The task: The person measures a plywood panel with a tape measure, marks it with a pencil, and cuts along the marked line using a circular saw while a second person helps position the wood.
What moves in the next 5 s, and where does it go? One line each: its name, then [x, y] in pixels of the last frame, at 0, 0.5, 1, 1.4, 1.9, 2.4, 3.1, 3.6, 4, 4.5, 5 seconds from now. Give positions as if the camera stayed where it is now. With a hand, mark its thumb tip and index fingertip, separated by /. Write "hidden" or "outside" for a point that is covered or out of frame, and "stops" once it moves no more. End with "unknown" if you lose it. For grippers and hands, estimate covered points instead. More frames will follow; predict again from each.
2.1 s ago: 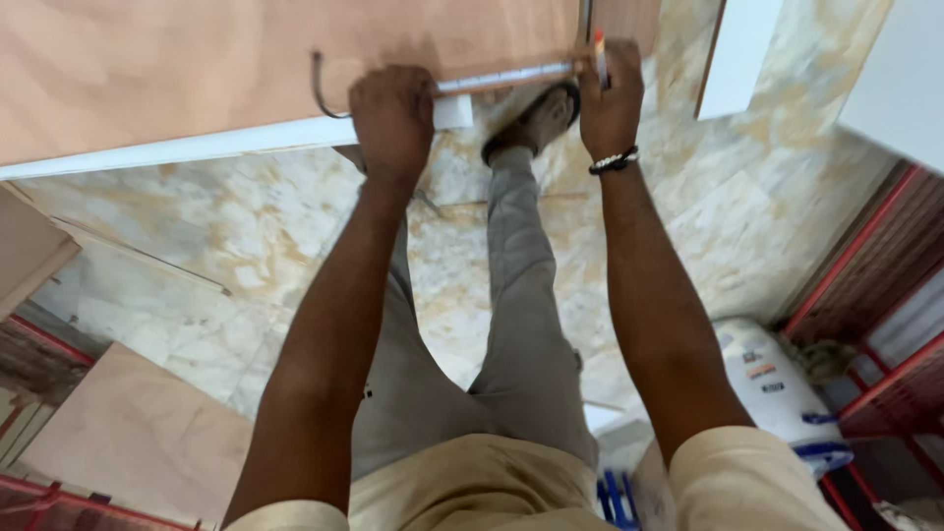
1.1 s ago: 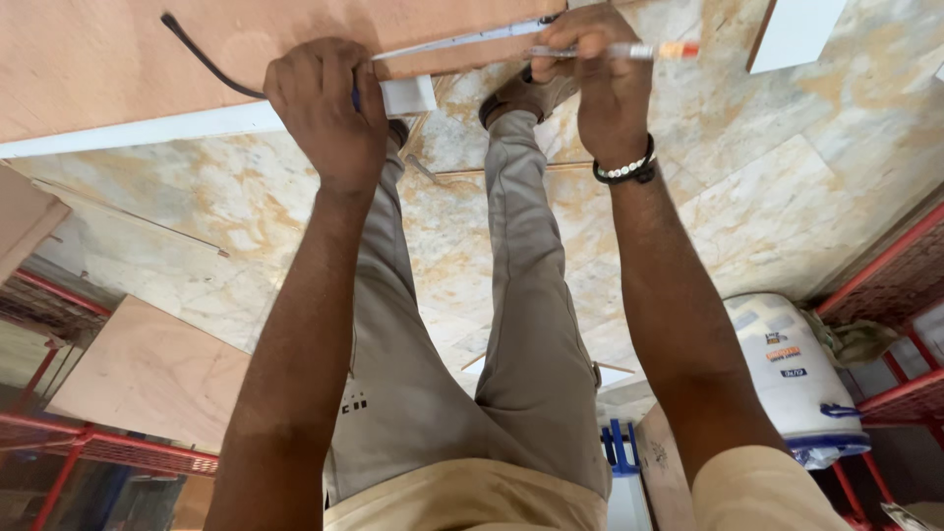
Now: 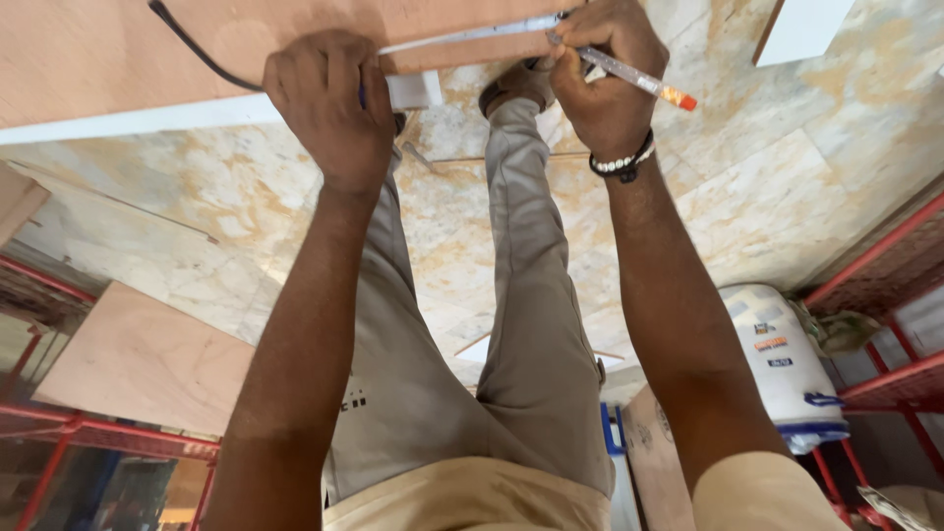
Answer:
blue tape measure: [363, 91] [364, 95] [368, 93] [449, 58] outside hidden hidden hidden hidden hidden hidden
pencil with orange end: [628, 74] [631, 77] [614, 194] [490, 131] [471, 52] hidden hidden outside hidden hidden hidden
left hand: [372, 54]/[366, 47] [369, 61]/[367, 51] [408, 72]/[355, 10] outside unknown
right hand: [564, 37]/[577, 40] [560, 42]/[572, 42] [579, 163]/[571, 122] [418, 63]/[445, 9] outside unknown

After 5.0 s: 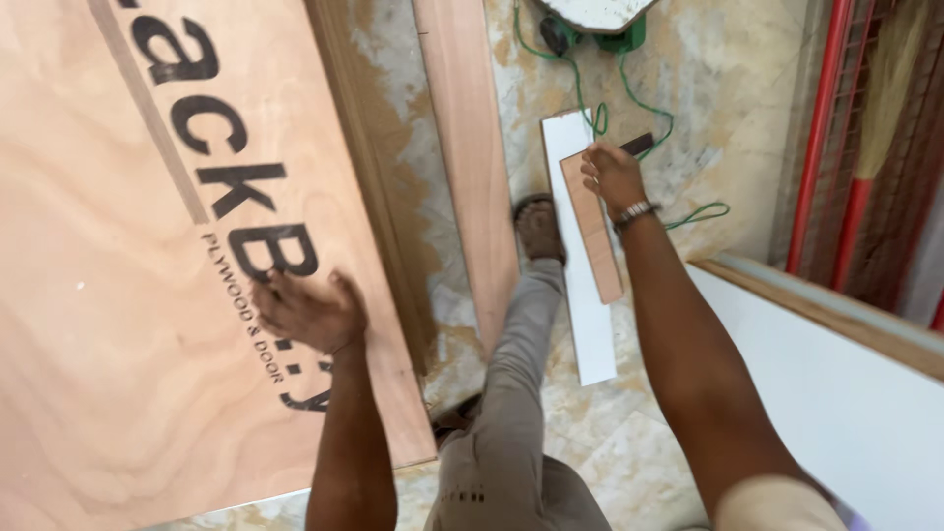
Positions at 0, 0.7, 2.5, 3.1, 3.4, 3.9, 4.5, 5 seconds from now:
long plywood strip: [469, 162] [469, 162] [469, 162] [498, 322] [509, 329] [549, 381] [338, 433] [296, 368]
green circular saw: [593, 21] [620, 29] [596, 369] stops
right hand: [592, 151]/[591, 151] [619, 32]/[610, 45] [501, 390]/[524, 367] [483, 361]/[526, 335] [498, 397]/[545, 366] outside outside outside

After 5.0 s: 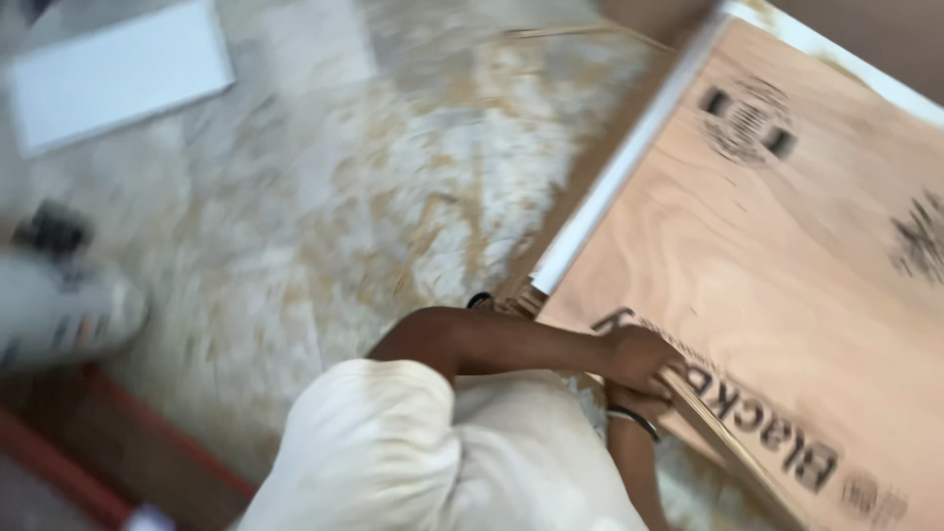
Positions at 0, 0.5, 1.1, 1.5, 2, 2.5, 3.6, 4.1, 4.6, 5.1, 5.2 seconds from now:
long plywood strip: [730, 450] [784, 472] [789, 522] [784, 519] outside [753, 439] [562, 297] [547, 295] stops
left hand: [661, 404]/[668, 377] [724, 403]/[724, 369] [653, 376]/[618, 352] [616, 361]/[593, 349] [605, 368]/[574, 351] [635, 362]/[612, 356] [556, 280]/[544, 278] [541, 274]/[522, 268] [562, 292]/[544, 285] stops
right hand: [676, 376]/[649, 354] [715, 454]/[683, 442] [772, 501]/[729, 482] [757, 503]/[720, 485] [794, 528]/[758, 506] [714, 469]/[719, 477] [483, 320]/[479, 315] [521, 312]/[517, 307] [533, 319]/[531, 310] stops

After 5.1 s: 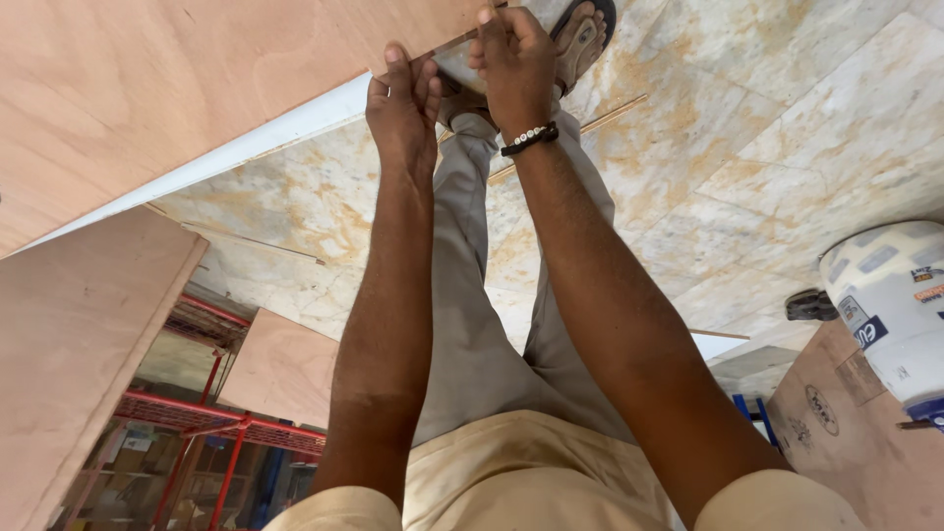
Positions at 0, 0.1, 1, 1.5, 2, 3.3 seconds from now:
long plywood strip: [425, 24] [423, 24] [422, 17] [413, 15] [407, 17] outside
left hand: [390, 50]/[409, 62] [390, 53]/[408, 64] [405, 44]/[433, 56] [398, 47]/[427, 58] [395, 51]/[419, 60] outside
right hand: [486, 11]/[481, 30] [487, 12]/[482, 33] [488, 6]/[486, 17] [484, 11]/[479, 19] [482, 11]/[478, 22] [500, 29]/[491, 37]

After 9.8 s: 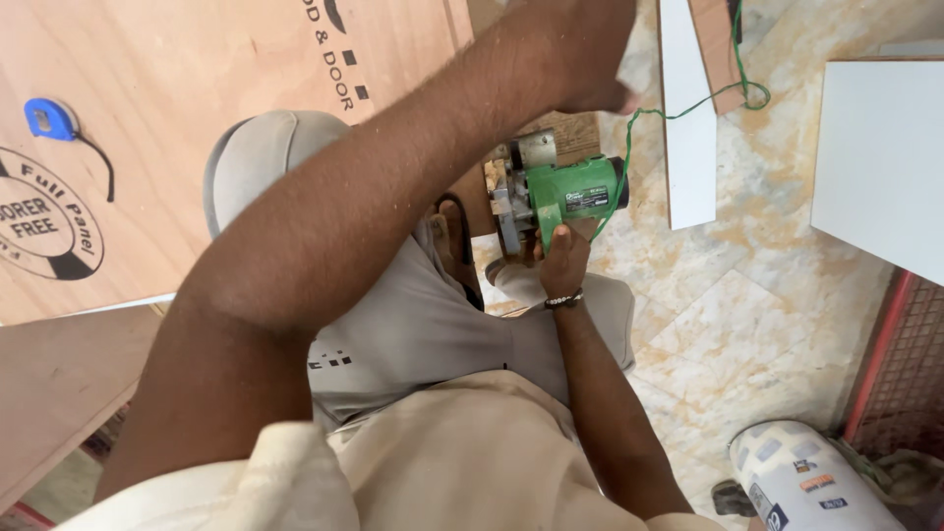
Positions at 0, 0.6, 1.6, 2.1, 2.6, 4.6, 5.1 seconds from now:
long plywood strip: [460, 184] [460, 184] [460, 184] [460, 184] [460, 184] hidden [419, 44]
green circular saw: [558, 184] [554, 165] [549, 117] [549, 94] [549, 79] outside outside
right hand: [564, 227]/[538, 236] [562, 199]/[535, 212] [562, 148]/[530, 168] [560, 117]/[527, 141] [560, 93]/[525, 121] outside outside

